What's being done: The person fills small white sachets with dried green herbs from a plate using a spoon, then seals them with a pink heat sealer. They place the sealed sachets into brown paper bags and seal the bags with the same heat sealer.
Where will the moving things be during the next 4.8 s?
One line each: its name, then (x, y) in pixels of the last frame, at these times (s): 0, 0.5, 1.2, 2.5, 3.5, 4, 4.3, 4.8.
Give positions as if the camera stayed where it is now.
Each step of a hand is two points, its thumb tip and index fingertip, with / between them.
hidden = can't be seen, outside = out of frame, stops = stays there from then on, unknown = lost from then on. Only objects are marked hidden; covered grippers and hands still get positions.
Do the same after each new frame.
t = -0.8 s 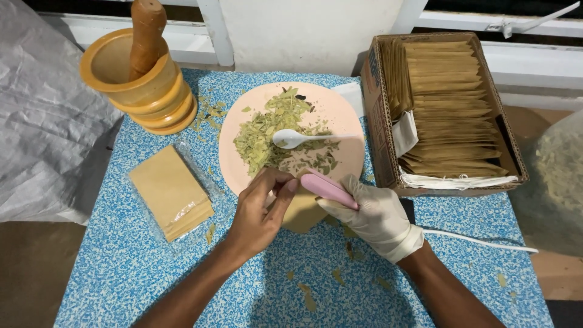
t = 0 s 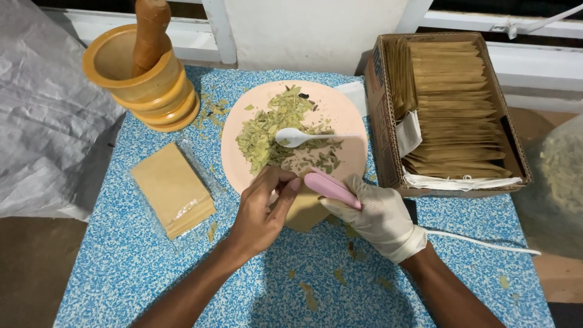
pink heat sealer: (339, 193) (338, 192) (339, 193) (338, 194) (406, 218) (460, 238) (462, 238) (461, 243)
brown paper bag: (306, 211) (306, 212) (306, 211) (306, 212) (308, 183) stops
left hand: (293, 182)/(297, 188) (293, 182)/(297, 188) (293, 182)/(297, 187) (300, 182)/(296, 184) (287, 174)/(289, 171) (286, 173)/(292, 166) stops
right hand: (324, 201)/(349, 198) (325, 202)/(349, 199) (325, 202)/(349, 197) (325, 200)/(349, 198) (392, 239)/(408, 196) (461, 243)/(461, 213) (448, 256)/(468, 238) (446, 263)/(460, 221)

